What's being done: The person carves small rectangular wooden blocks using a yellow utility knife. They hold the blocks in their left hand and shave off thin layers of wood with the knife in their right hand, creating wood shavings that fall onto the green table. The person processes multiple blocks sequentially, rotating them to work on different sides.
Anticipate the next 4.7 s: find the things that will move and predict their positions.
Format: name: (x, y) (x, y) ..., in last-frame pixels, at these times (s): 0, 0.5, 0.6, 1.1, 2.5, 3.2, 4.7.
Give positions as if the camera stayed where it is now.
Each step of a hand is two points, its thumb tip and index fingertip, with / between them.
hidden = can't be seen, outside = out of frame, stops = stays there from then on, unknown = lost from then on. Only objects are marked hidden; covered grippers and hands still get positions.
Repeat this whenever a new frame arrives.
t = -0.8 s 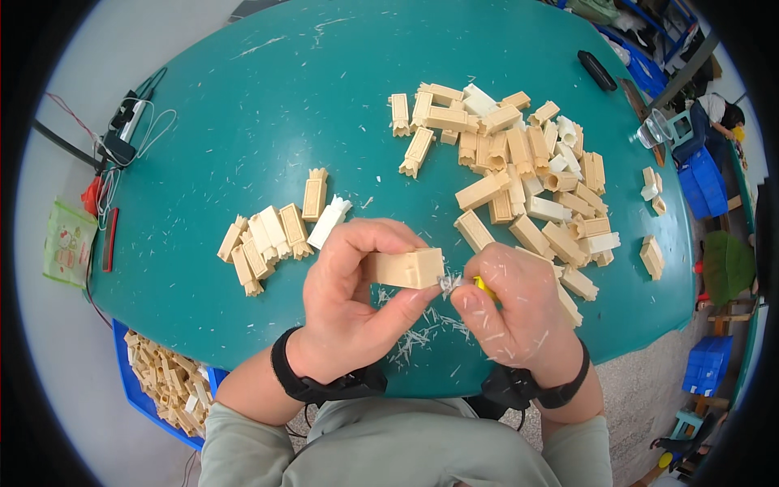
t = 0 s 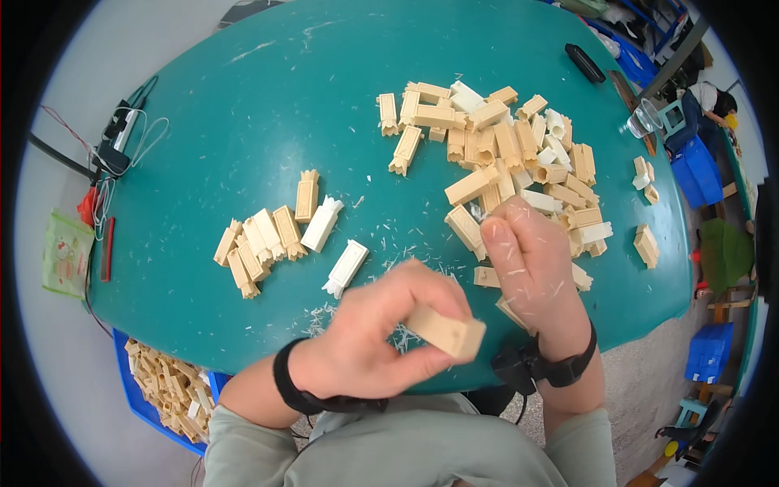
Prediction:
tan rectangular block: (443, 330) (402, 276) (402, 278) (405, 239) (409, 259) (414, 280) (430, 298)
yellow utility knife: (473, 277) (475, 276) (476, 276) (465, 242) (470, 247) (476, 247) (516, 256)
left hand: (452, 344)/(438, 301) (429, 311)/(405, 254) (430, 311)/(404, 256) (418, 281)/(418, 220) (416, 287)/(424, 231) (418, 283)/(408, 262) (429, 301)/(437, 241)
right hand: (476, 229)/(495, 243) (445, 291)/(474, 282) (445, 288)/(473, 278) (465, 253)/(474, 261) (467, 257)/(478, 267) (453, 249)/(475, 259) (466, 259)/(478, 256)

